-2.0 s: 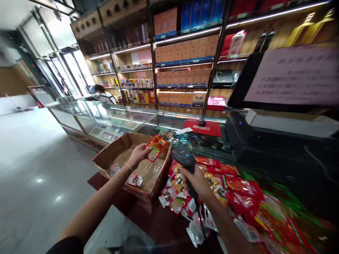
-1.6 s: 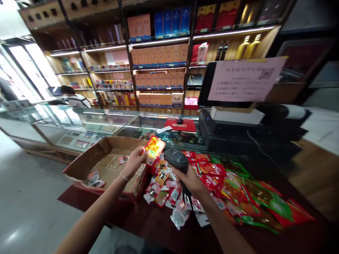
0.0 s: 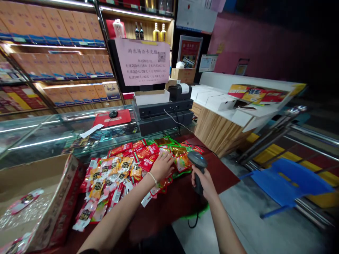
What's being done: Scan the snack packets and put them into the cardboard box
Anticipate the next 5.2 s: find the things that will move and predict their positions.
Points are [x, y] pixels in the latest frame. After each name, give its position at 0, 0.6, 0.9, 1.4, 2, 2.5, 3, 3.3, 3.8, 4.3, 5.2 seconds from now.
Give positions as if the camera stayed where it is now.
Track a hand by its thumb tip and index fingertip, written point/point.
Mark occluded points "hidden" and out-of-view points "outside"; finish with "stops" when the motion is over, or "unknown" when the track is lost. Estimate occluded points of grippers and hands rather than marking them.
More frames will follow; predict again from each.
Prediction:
black handheld barcode scanner: [198, 166] [151, 155] [89, 169] [46, 177] [53, 173] [60, 178] [71, 185] [116, 170] [145, 162] [112, 164] [48, 181]
small pink and white snack packet: [25, 202] [25, 202] [25, 202] [25, 202] [36, 197] [4, 187] [30, 179] [80, 170] hidden hidden hidden
left hand: [174, 168]/[176, 158] [115, 167]/[117, 156] [40, 195]/[43, 181] [11, 206]/[15, 192] [31, 205]/[34, 199] outside/[7, 179] [20, 177]/[38, 170] [79, 179]/[81, 171] [125, 164]/[126, 157] [78, 176]/[84, 166] outside/[26, 235]
right hand: [193, 166]/[194, 171] [144, 161]/[150, 165] [76, 180]/[91, 182] [29, 189]/[50, 185] [40, 183]/[56, 181] [46, 192]/[62, 180] [60, 200]/[71, 184] [110, 178]/[118, 173] [139, 167]/[145, 168] [105, 172]/[116, 178] [35, 193]/[50, 191]

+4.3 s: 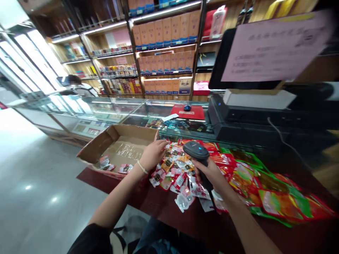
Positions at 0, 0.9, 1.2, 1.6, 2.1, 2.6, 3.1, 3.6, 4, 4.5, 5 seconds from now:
black handheld barcode scanner: [198, 156] [151, 143] [153, 143] [155, 142] [152, 146] [150, 150] [193, 150] [240, 165] [231, 160] [169, 142] [135, 142]
small pink and white snack packet: [126, 168] [129, 170] [134, 160] [130, 138] [127, 138] [128, 139] [164, 142] hidden hidden hidden hidden
left hand: [168, 150]/[172, 144] [123, 174]/[130, 166] [128, 162]/[128, 162] [131, 139]/[131, 137] [126, 134]/[132, 132] [122, 132]/[131, 133] [165, 146]/[165, 143] [208, 160]/[209, 153] [204, 160]/[204, 150] [142, 151]/[144, 146] [108, 153]/[109, 151]
right hand: [191, 160]/[196, 169] [146, 147]/[150, 150] [149, 147]/[152, 149] [150, 147]/[154, 150] [148, 150]/[152, 151] [146, 154]/[149, 155] [188, 154]/[193, 157] [235, 166]/[236, 172] [224, 162]/[228, 169] [165, 147]/[171, 153] [130, 147]/[136, 149]

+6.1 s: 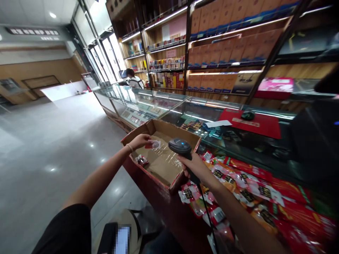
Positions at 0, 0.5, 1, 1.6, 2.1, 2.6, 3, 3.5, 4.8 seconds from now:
black handheld barcode scanner: [182, 151] [220, 185] [255, 219] [310, 249] outside [258, 199] [200, 161] [190, 153] [204, 170]
small pink and white snack packet: [155, 144] [185, 147] [223, 170] [231, 180] hidden hidden hidden hidden hidden
small pink and white snack packet: [141, 160] [141, 160] [141, 160] [141, 160] [141, 160] [141, 160] [141, 160] [144, 160] [155, 155]
left hand: [155, 143]/[152, 143] [183, 147]/[180, 147] [219, 179]/[218, 162] [228, 186]/[238, 176] [237, 200]/[248, 194] [190, 169]/[196, 161] [146, 151]/[149, 147] [141, 163]/[146, 154] [152, 152]/[156, 153]
right hand: [177, 156]/[180, 159] [212, 192]/[216, 182] [245, 228]/[247, 216] outside outside [246, 202]/[250, 215] [193, 167]/[200, 175] [185, 157]/[189, 162] [196, 173]/[201, 173]

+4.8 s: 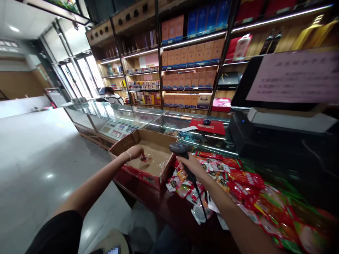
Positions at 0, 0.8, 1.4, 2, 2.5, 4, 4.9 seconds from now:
black handheld barcode scanner: [181, 154] [242, 201] [229, 220] [243, 221] [239, 218] [228, 209] [212, 207]
small pink and white snack packet: [144, 157] [201, 174] [196, 179] [191, 172] hidden hidden hidden
left hand: [141, 155]/[144, 156] [193, 169]/[194, 163] [188, 177]/[188, 172] [188, 173]/[187, 167] [196, 193]/[199, 184] [183, 184]/[189, 178] [185, 177]/[190, 174]
right hand: [177, 156]/[180, 158] [233, 204]/[235, 212] [223, 225]/[226, 222] [235, 224]/[237, 227] [231, 219]/[234, 227] [222, 210]/[223, 222] [205, 214]/[210, 218]

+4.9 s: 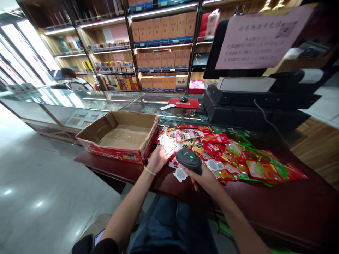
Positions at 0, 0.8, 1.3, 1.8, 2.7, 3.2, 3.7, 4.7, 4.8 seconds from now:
black handheld barcode scanner: [190, 163] [173, 149] [194, 145] [216, 146] [193, 144] [198, 143] [189, 138] [223, 130] [223, 130]
small pink and white snack packet: [167, 144] [119, 139] stops
small pink and white snack packet: hidden hidden hidden hidden [170, 132] [170, 130] [129, 129] [136, 133] [136, 133]
left hand: [166, 145]/[170, 143] [117, 135]/[120, 128] [148, 127]/[151, 123] [185, 140]/[189, 133] [167, 128]/[173, 126] [174, 127]/[174, 124] [127, 127]/[128, 119] [197, 137]/[199, 130] [199, 138]/[201, 130]
right hand: [184, 169]/[189, 172] [167, 154]/[171, 156] [189, 149]/[192, 157] [211, 148]/[212, 158] [190, 148]/[193, 154] [194, 145]/[196, 155] [184, 142]/[187, 150] [218, 131]/[219, 141] [219, 131]/[219, 141]

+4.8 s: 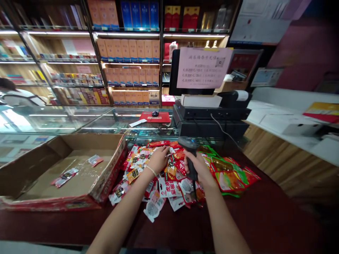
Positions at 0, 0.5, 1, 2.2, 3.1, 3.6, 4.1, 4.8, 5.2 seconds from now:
black handheld barcode scanner: [189, 149] [176, 155] [162, 163] [143, 150] [179, 138] [172, 139] [160, 149] [166, 140] [153, 145]
small pink and white snack packet: hidden [145, 150] [142, 152] hidden [70, 173] [70, 173] [70, 173] [70, 173] hidden
small pink and white snack packet: hidden hidden hidden hidden hidden [148, 146] [144, 145] [141, 141] hidden
left hand: [169, 158]/[170, 148] [145, 150]/[147, 148] [137, 148]/[144, 145] [72, 161]/[78, 154] [163, 160]/[165, 151] [148, 148]/[147, 144] [133, 144]/[145, 141] [141, 143]/[140, 140] [86, 148]/[91, 142]
right hand: [185, 150]/[187, 161] [172, 157]/[175, 165] [156, 169]/[163, 174] [137, 157]/[142, 161] [172, 141]/[176, 145] [167, 142]/[169, 144] [157, 157]/[160, 156] [160, 145]/[164, 150] [146, 153]/[152, 156]

